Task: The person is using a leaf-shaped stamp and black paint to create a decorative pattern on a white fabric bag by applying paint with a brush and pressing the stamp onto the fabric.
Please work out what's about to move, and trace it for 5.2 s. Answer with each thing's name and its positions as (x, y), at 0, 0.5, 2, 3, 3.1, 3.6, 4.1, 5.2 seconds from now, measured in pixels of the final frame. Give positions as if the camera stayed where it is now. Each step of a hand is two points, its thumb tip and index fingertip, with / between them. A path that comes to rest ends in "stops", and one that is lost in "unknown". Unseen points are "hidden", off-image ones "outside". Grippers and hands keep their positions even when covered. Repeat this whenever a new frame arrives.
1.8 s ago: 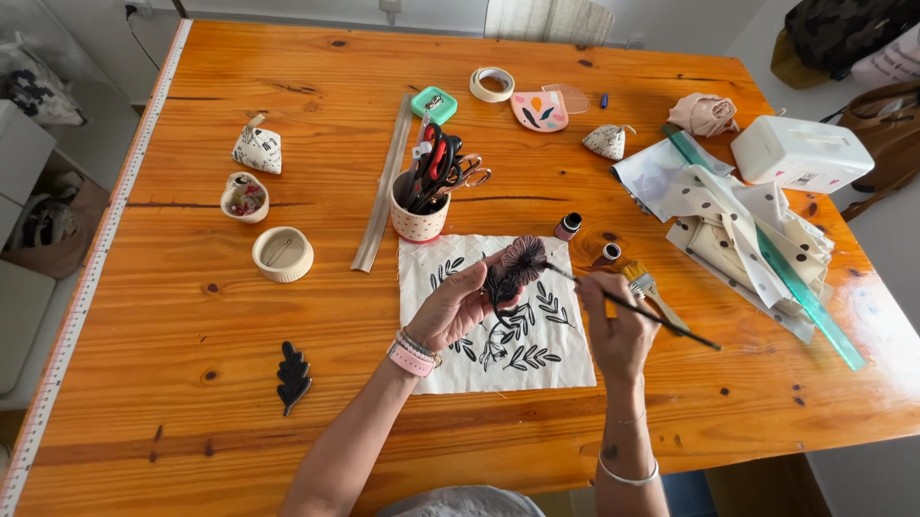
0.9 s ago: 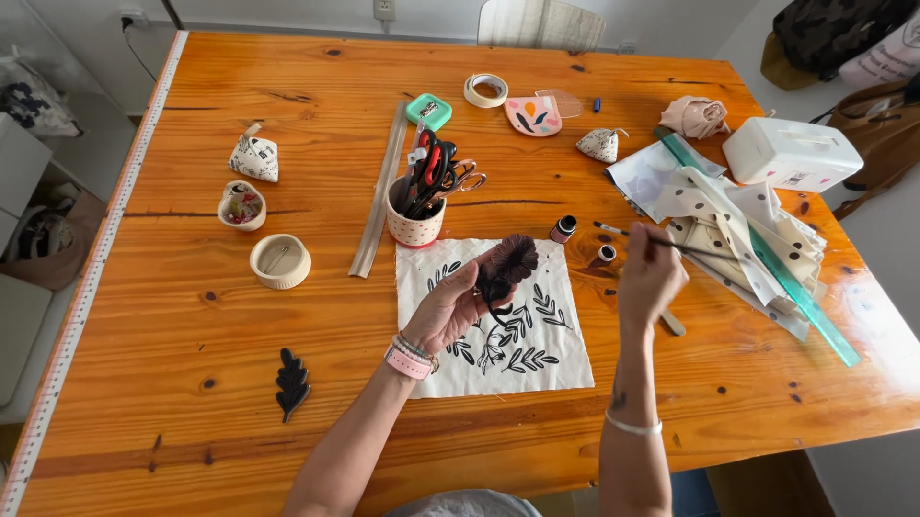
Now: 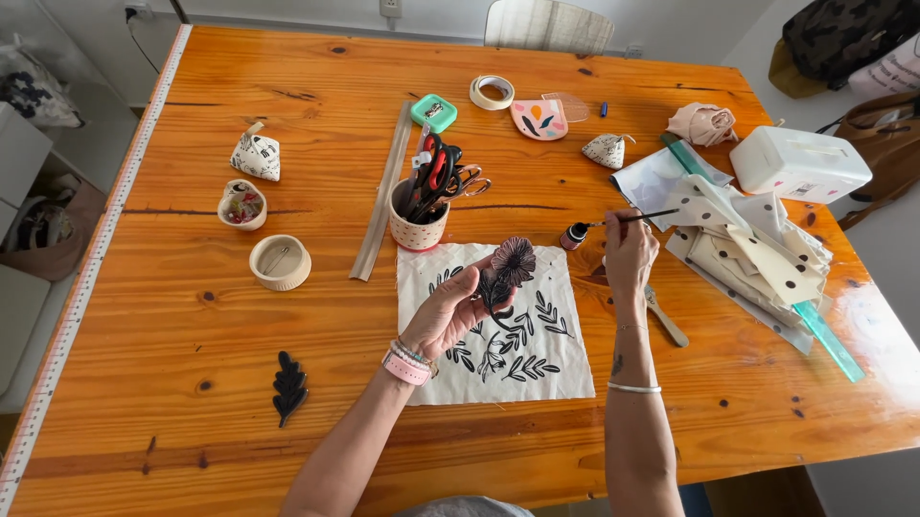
thin black paintbrush: (630, 218) (638, 240) (618, 330) (628, 291) (642, 303) (623, 294) (637, 301) (664, 303)
right hand: (610, 210)/(612, 220) (613, 225)/(605, 235) (572, 297)/(566, 295) (581, 278)/(574, 286) (585, 273)/(572, 277) (575, 284)/(567, 290) (581, 271)/(570, 272) (624, 278)/(598, 280)

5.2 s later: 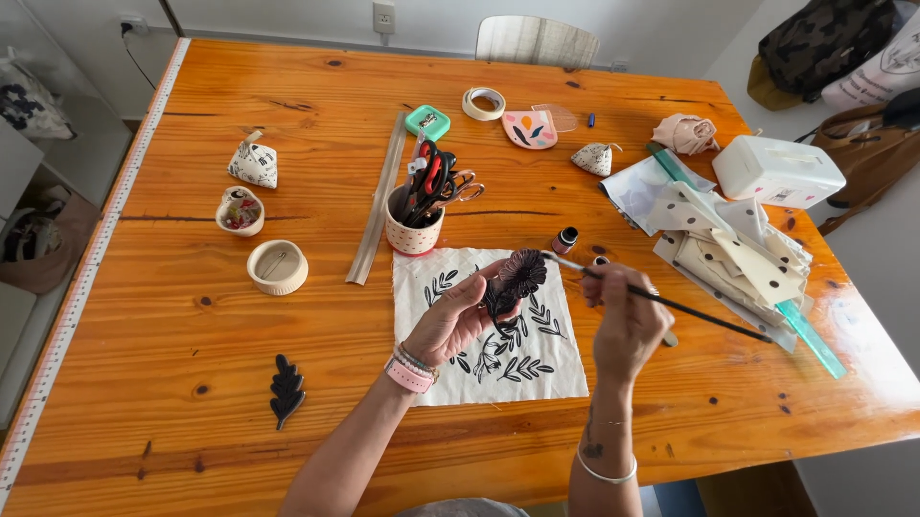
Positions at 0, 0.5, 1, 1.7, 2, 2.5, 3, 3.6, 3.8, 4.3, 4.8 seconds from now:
flower-shaped rubber stamp: (515, 284) (515, 286) (513, 284) (518, 286) (518, 285) (516, 284) (516, 285) (517, 285) (511, 279) (525, 279) (534, 282)
thin black paintbrush: (654, 297) (614, 312) (582, 319) (628, 306) (614, 313) (591, 320) (588, 316) (587, 318) (605, 305) (627, 314) (598, 326)
left hand: (485, 278)/(507, 262) (489, 280)/(509, 260) (487, 277)/(507, 257) (490, 280)/(512, 261) (489, 280)/(511, 262) (489, 279)/(510, 263) (488, 278)/(509, 262) (491, 280)/(510, 263) (486, 278)/(504, 259) (496, 286)/(512, 274) (507, 294)/(522, 280)
right hand: (616, 273)/(591, 277) (573, 277)/(563, 277) (538, 294)/(534, 290) (575, 277)/(560, 273) (566, 281)/(556, 274) (540, 302)/(534, 301) (539, 297)/(534, 295) (544, 289)/(532, 293) (577, 286)/(560, 291) (594, 286)/(572, 291) (568, 303)/(554, 305)

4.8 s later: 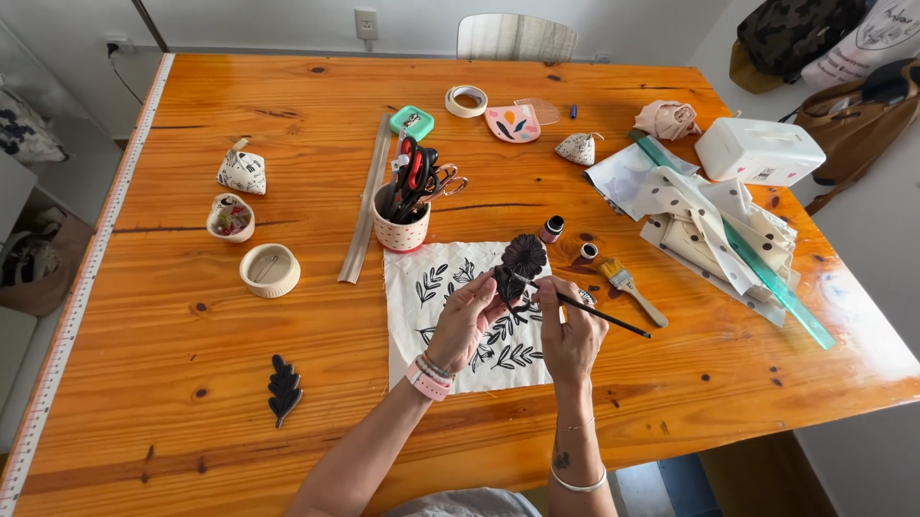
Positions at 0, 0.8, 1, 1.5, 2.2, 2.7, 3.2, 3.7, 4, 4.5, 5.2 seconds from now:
thin black paintbrush: (579, 304) (620, 303) (625, 312) (624, 307) (627, 318) (607, 342) (627, 329) (629, 323) (645, 317) (636, 291) (641, 293)
right hand: (549, 284)/(536, 287) (584, 278)/(574, 278) (579, 283)/(571, 288) (587, 279)/(573, 280) (588, 292)/(572, 295) (568, 309)/(560, 315) (586, 300)/(572, 301) (586, 290)/(572, 309) (600, 286)/(584, 289) (594, 277)/(586, 297) (600, 275)/(583, 286)

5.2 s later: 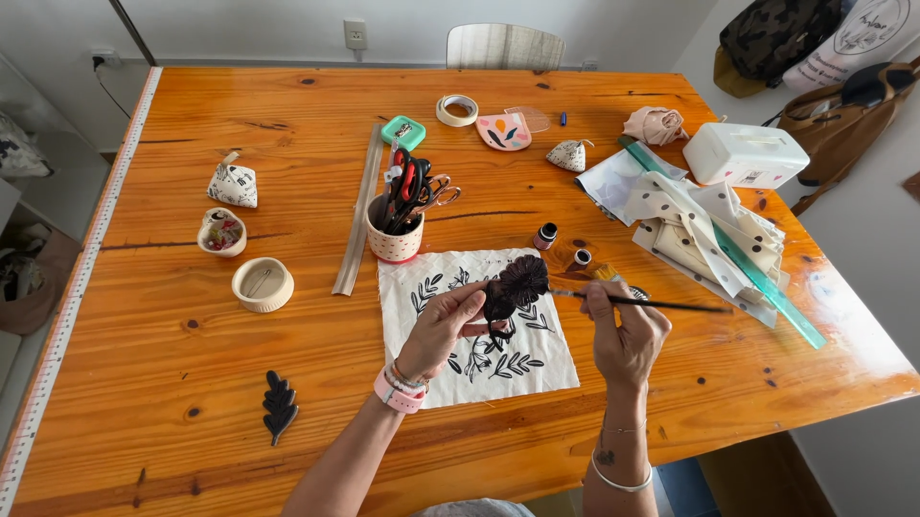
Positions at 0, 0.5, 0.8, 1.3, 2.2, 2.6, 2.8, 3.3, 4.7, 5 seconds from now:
flower-shaped rubber stamp: (515, 289) (520, 293) (519, 294) (520, 294) (515, 292) (516, 292) (516, 291) (517, 298) (500, 317) (492, 313)
thin black paintbrush: (637, 302) (641, 305) (637, 292) (641, 291) (669, 280) (619, 298) (643, 303) (630, 278) (587, 305) (587, 305)
left hand: (484, 294)/(502, 280) (488, 298)/(508, 286) (488, 299)/(506, 283) (488, 298)/(508, 284) (484, 294)/(505, 283) (485, 296)/(503, 285) (484, 295)/(501, 283) (487, 302)/(504, 291) (469, 337)/(497, 317) (467, 341)/(430, 269)
right hand: (596, 285)/(579, 296) (596, 278)/(578, 283) (602, 277)/(584, 292) (608, 274)/(589, 289) (646, 271)/(618, 279) (573, 291)/(560, 306) (595, 294)/(576, 313) (592, 270)/(568, 279) (498, 339)/(484, 303) (502, 333)/(497, 300)

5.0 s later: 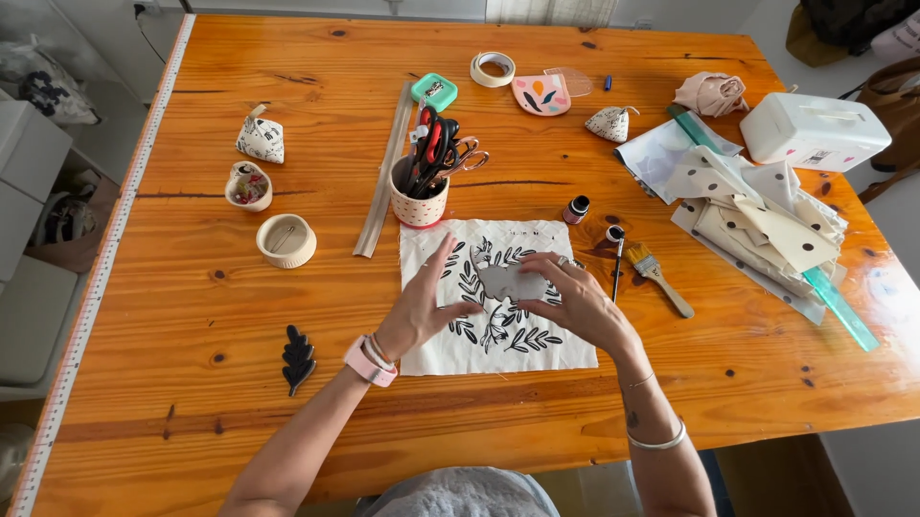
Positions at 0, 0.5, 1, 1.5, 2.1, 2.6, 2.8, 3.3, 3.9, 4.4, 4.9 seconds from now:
flower-shaped rubber stamp: (512, 284) (503, 284) (495, 282) stops
left hand: (483, 311)/(451, 235) (487, 294)/(492, 263) (481, 290)/(491, 272) (473, 294)/(490, 275) (472, 291)/(491, 271) stops
right hand: (520, 305)/(518, 271) (512, 307)/(506, 283) (505, 301)/(501, 282) (498, 307)/(495, 289) (499, 305)/(496, 288) (496, 299)/(492, 292) (506, 298)/(491, 294) (504, 295)/(489, 293) (504, 297)/(487, 288) (508, 310)/(490, 282) (508, 316)/(487, 285)

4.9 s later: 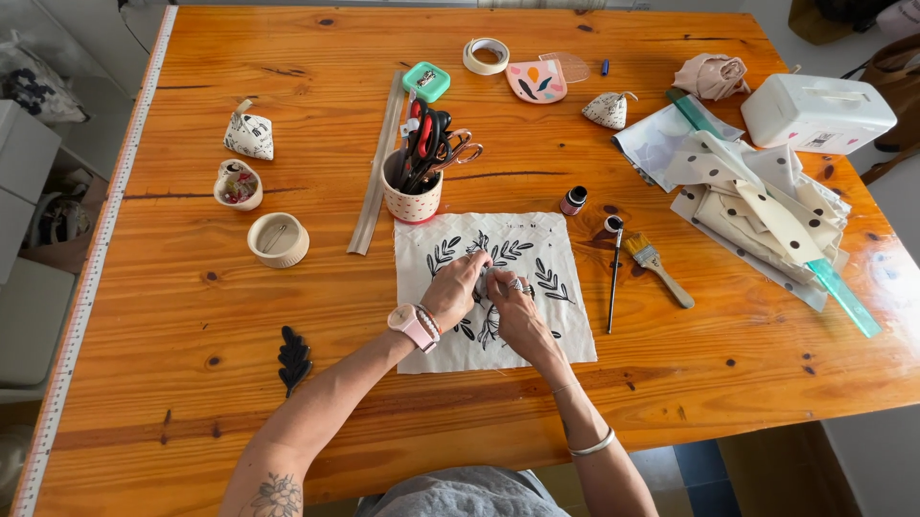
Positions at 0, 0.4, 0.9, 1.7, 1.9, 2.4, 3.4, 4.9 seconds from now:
flower-shaped rubber stamp: (490, 280) (490, 280) (489, 280) (489, 282) (489, 281) (489, 282) (489, 278) (598, 308)
left hand: (464, 286)/(490, 268) (463, 288)/(491, 269) (464, 287)/(490, 268) (464, 288)/(489, 269) (463, 288)/(490, 268) (463, 286)/(487, 270) (468, 280)/(487, 271) (406, 319)/(407, 307)
right hand: (508, 313)/(486, 281) (505, 305)/(485, 278) (503, 302)/(484, 276) (477, 319)/(489, 280) (474, 318)/(490, 280) (502, 307)/(500, 296) (480, 296)/(492, 283) (614, 331)/(603, 324)

